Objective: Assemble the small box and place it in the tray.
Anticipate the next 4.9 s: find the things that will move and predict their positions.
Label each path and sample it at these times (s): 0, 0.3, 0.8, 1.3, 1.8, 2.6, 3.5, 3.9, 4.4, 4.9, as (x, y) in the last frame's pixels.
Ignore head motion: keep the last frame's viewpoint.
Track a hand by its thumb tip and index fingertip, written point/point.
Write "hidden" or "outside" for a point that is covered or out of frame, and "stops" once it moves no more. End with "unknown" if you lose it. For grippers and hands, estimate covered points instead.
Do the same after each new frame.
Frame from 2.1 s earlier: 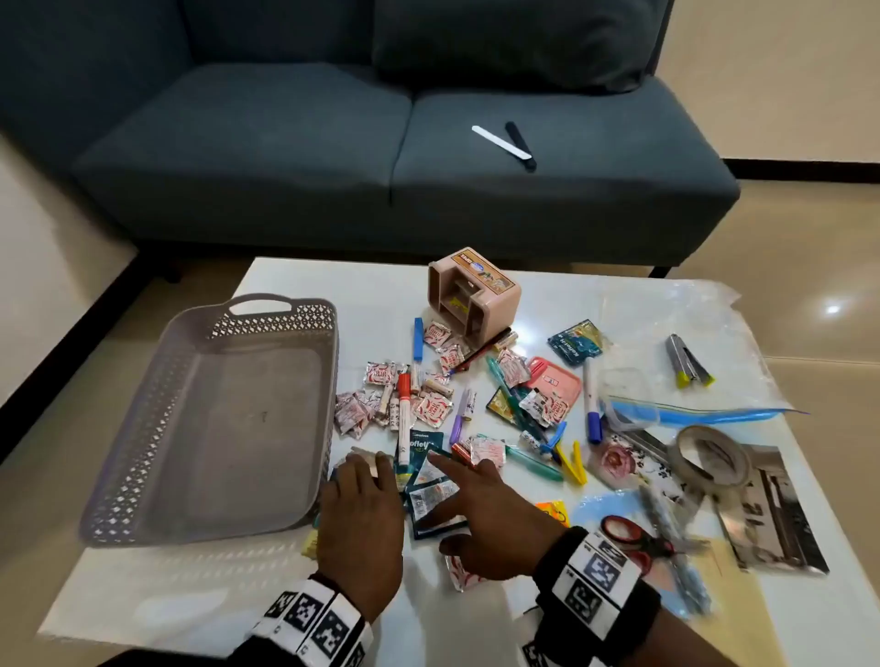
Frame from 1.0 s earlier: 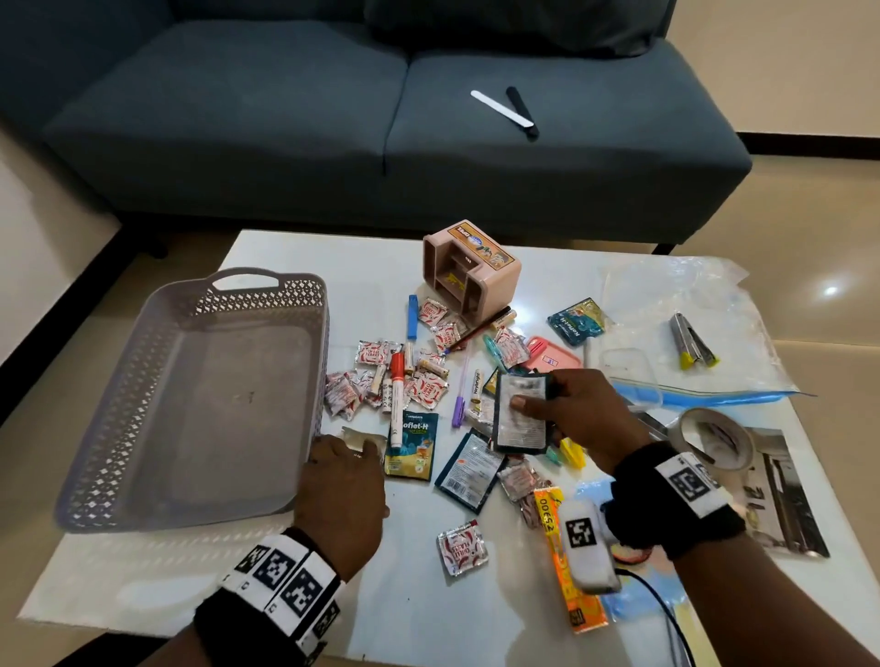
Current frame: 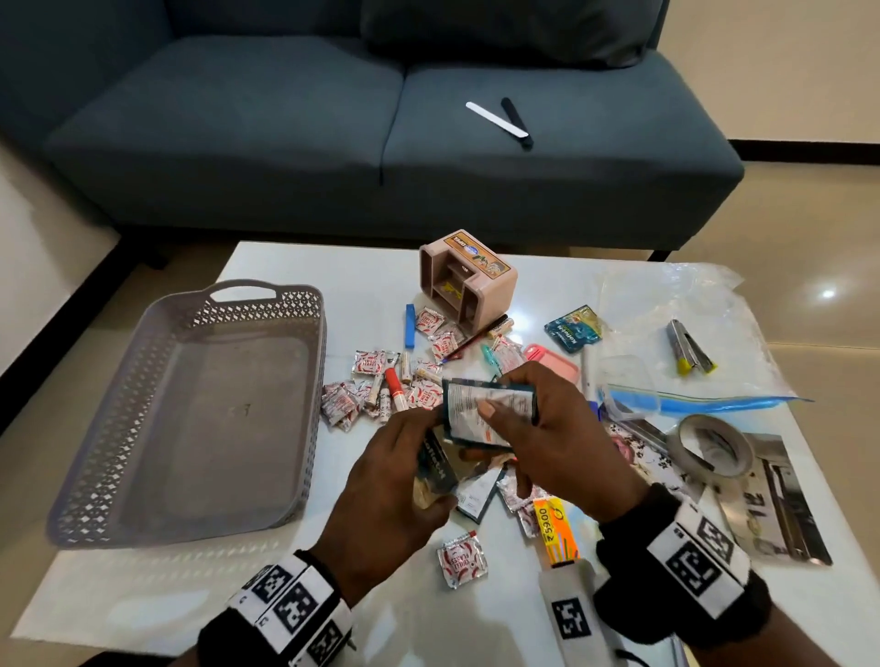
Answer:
small teal Koflet-H carton: (440, 462) (438, 461) (442, 477) (434, 480) (433, 471) (421, 457) (441, 465) (439, 467) (461, 462) (445, 468)
teal and silver lozenge sachet: (488, 414) (492, 442) (471, 457) (449, 465) hidden hidden hidden hidden hidden hidden
teal and silver lozenge sachet: (477, 494) (477, 494) (477, 494) (477, 494) (477, 494) (477, 468) (497, 414) (488, 443) hidden hidden
left hand: (463, 502)/(453, 415) (452, 504)/(450, 419) (441, 518)/(458, 434) (436, 527)/(449, 441) (422, 522)/(433, 440) (415, 508)/(416, 427) (445, 516)/(439, 430) (457, 507)/(447, 423) (466, 511)/(462, 416) (446, 518)/(447, 439)
right hand: (482, 401)/(496, 396) (482, 429)/(498, 419) (469, 439)/(504, 458) (445, 470)/(477, 467) (485, 441)/(498, 442) (484, 495)/(492, 478) (508, 406)/(520, 406) (487, 432)/(512, 431) (470, 445)/(459, 435) (520, 382)/(502, 374)

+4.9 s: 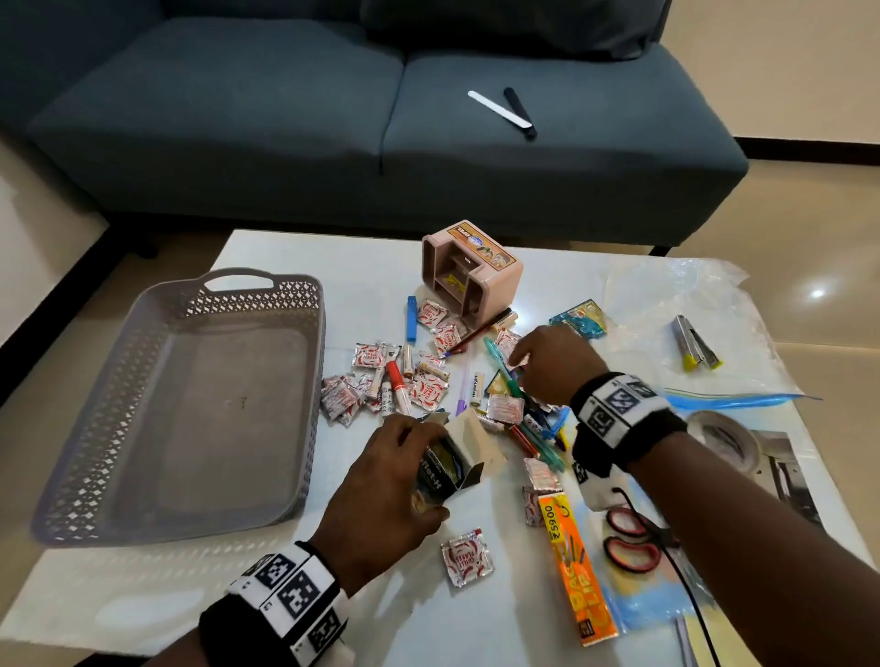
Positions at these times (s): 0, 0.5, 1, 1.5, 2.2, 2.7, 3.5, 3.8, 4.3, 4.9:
small teal Koflet-H carton: (451, 463) (460, 468) (467, 463) (477, 462) (474, 463) (476, 465) (456, 475) (466, 479) (467, 480) (457, 476)
teal and silver lozenge sachet: hidden hidden hidden (566, 375) (582, 400) (582, 406) (497, 437) (493, 461) hidden hidden
left hand: (452, 515)/(453, 434) (458, 517)/(464, 437) (465, 514)/(472, 439) (480, 517)/(485, 434) (481, 518)/(483, 435) (480, 523)/(482, 439) (479, 515)/(462, 404) (479, 521)/(472, 410) (478, 530)/(478, 431) (480, 519)/(461, 412)
right hand: (526, 376)/(507, 368) (507, 380)/(500, 368) (509, 395)/(511, 388) (581, 359)/(590, 345) (617, 392)/(620, 400) (589, 399)/(618, 397) (528, 456)/(507, 447) (517, 473)/(498, 456) (492, 479)/(479, 468) (488, 493)/(464, 461)

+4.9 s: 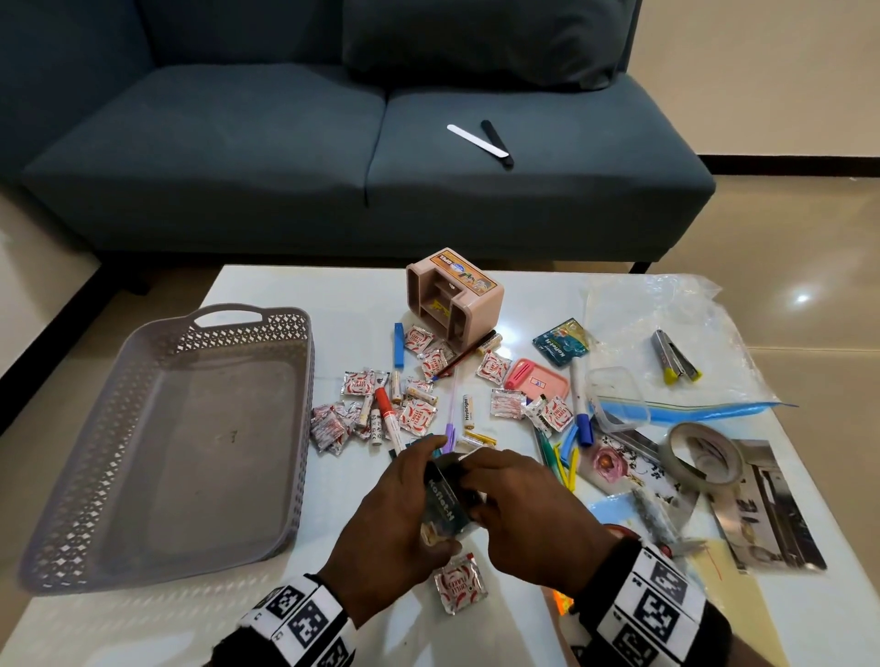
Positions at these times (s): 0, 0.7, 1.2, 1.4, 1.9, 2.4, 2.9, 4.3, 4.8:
small teal Koflet-H carton: (447, 501) (474, 480) (473, 501) (471, 511) (478, 515) stops
teal and silver lozenge sachet: (422, 444) (422, 444) (422, 444) (422, 444) (424, 489) (427, 495) (427, 404) (412, 439) (420, 538)
teal and silver lozenge sachet: (562, 342) (562, 342) (562, 342) (562, 342) (562, 342) (562, 342) (562, 342) (569, 386) (548, 454)
left hand: (470, 543)/(446, 437) (471, 488)/(463, 472) (453, 500)/(453, 489) (457, 475)/(445, 492) (438, 453)/(432, 429) (434, 471)/(428, 427) (427, 386)/(409, 382) (400, 435)/(426, 422) (431, 534)/(407, 511)
right hand: (475, 516)/(452, 485) (500, 476)/(494, 458) (493, 491)/(489, 479) (486, 500)/(486, 477) (572, 406)/(588, 414) (621, 397)/(635, 410) (614, 398)/(618, 401) (596, 370)/(586, 354) (554, 434)/(548, 436)

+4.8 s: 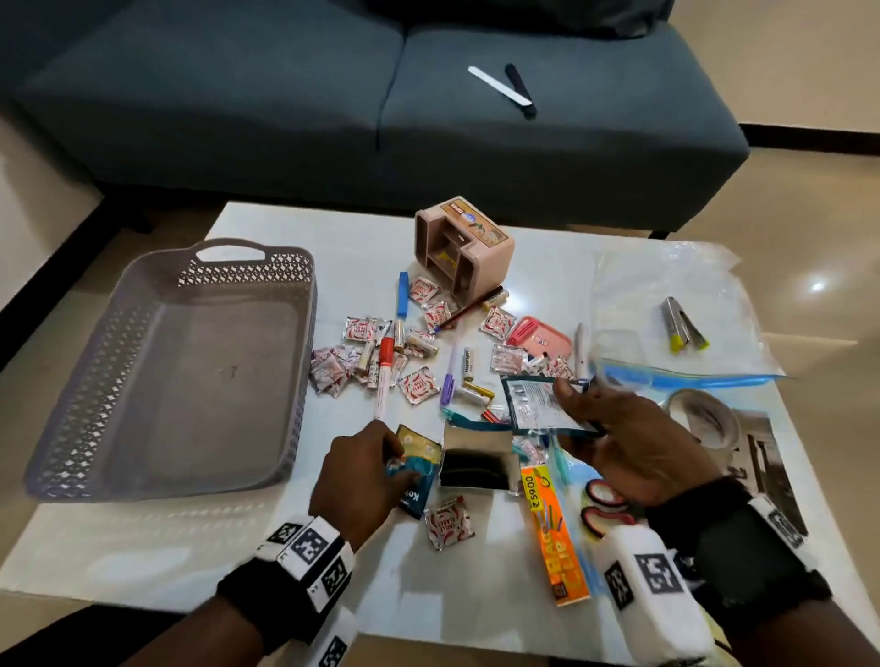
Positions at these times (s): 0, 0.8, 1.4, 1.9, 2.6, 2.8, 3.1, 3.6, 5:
small teal Koflet-H carton: (478, 461) (473, 455) (468, 443) (461, 434) (414, 351) (408, 352) (407, 347) (426, 366) (455, 392)
teal and silver lozenge sachet: (414, 470) (363, 493) (363, 493) (363, 493) (363, 493) (382, 469) (379, 479) (440, 371) (451, 372)
teal and silver lozenge sachet: (547, 404) (484, 436) (471, 434) hidden hidden hidden hidden hidden hidden
left hand: (425, 476)/(403, 452) (453, 482)/(460, 399) (466, 463)/(463, 386) (455, 451)/(478, 413) (396, 384)/(395, 343) (392, 385)/(393, 343) (394, 384)/(389, 337) (410, 399)/(408, 351) (438, 425)/(424, 397)
right hand: (555, 383)/(549, 387) (511, 434)/(491, 428) (494, 461)/(479, 441) (490, 482)/(453, 455) (426, 450)/(427, 442) (403, 503)/(393, 474) (404, 495)/(411, 460) (531, 371)/(532, 355) (514, 374)/(509, 365)

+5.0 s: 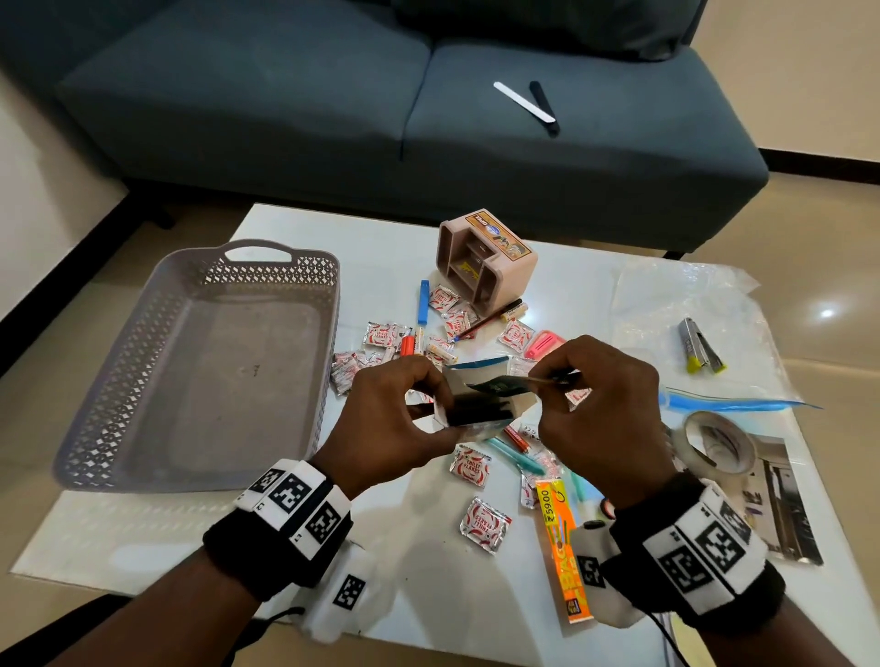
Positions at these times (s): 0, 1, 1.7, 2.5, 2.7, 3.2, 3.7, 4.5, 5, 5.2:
small teal Koflet-H carton: (480, 402) (475, 429) (462, 425) (456, 424) (457, 424) (457, 434) (454, 437) (456, 438) (456, 437) (456, 416)
left hand: (463, 434)/(451, 405) (455, 453)/(436, 439) (441, 452)/(441, 419) (441, 431)/(429, 401) (444, 428)/(431, 374) (437, 431)/(444, 397) (432, 428)/(444, 404) (434, 436)/(448, 417) (437, 448)/(445, 417) (452, 452)/(435, 370)
right hand: (541, 387)/(538, 378) (486, 485)/(452, 432) (473, 465)/(445, 425) (469, 439)/(495, 373) (474, 441)/(484, 378) (479, 429)/(482, 409) (488, 435)/(480, 420) (486, 438)/(474, 432) (477, 453)/(472, 433) (490, 442)/(491, 394)

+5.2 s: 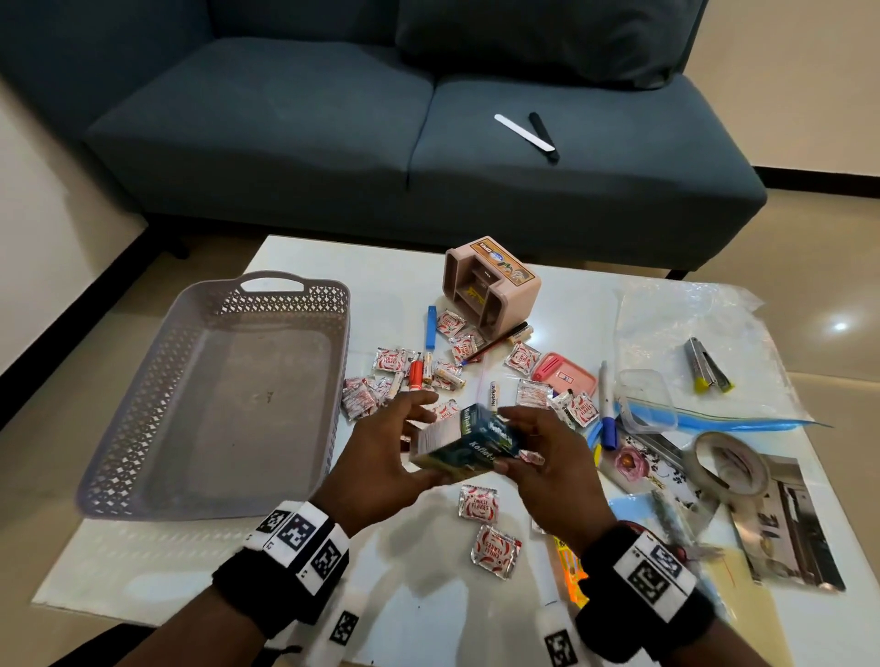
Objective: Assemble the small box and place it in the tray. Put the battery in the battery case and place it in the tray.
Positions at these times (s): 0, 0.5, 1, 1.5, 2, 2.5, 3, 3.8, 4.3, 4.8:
small teal Koflet-H carton: (465, 441) (454, 474) (394, 364) (170, 410) (173, 465) (182, 474) stops
clear plastic battery case: (645, 402) (645, 402) (645, 402) (645, 402) (645, 402) (645, 402) (645, 402) (645, 402) (648, 392) (651, 381)
long orange packet: (571, 572) hidden hidden hidden hidden hidden hidden (575, 574) (574, 529) (599, 571)
left hand: (462, 477)/(444, 396) (427, 494)/(437, 467) (409, 427)/(387, 377) (115, 472)/(150, 358) (119, 501)/(138, 449) (147, 494)/(161, 457) (160, 464)/(186, 343) (494, 551)/(540, 515) (563, 488)/(564, 469) (614, 510)/(610, 480)
right hand: (499, 466)/(499, 419) (485, 499)/(474, 472) (426, 370)/(427, 324) (180, 403)/(181, 383) (184, 455)/(200, 436) (199, 459)/(208, 437) (210, 359)/(257, 377) (564, 559)/(547, 511) (597, 405)/(624, 392) (637, 406)/(655, 409)

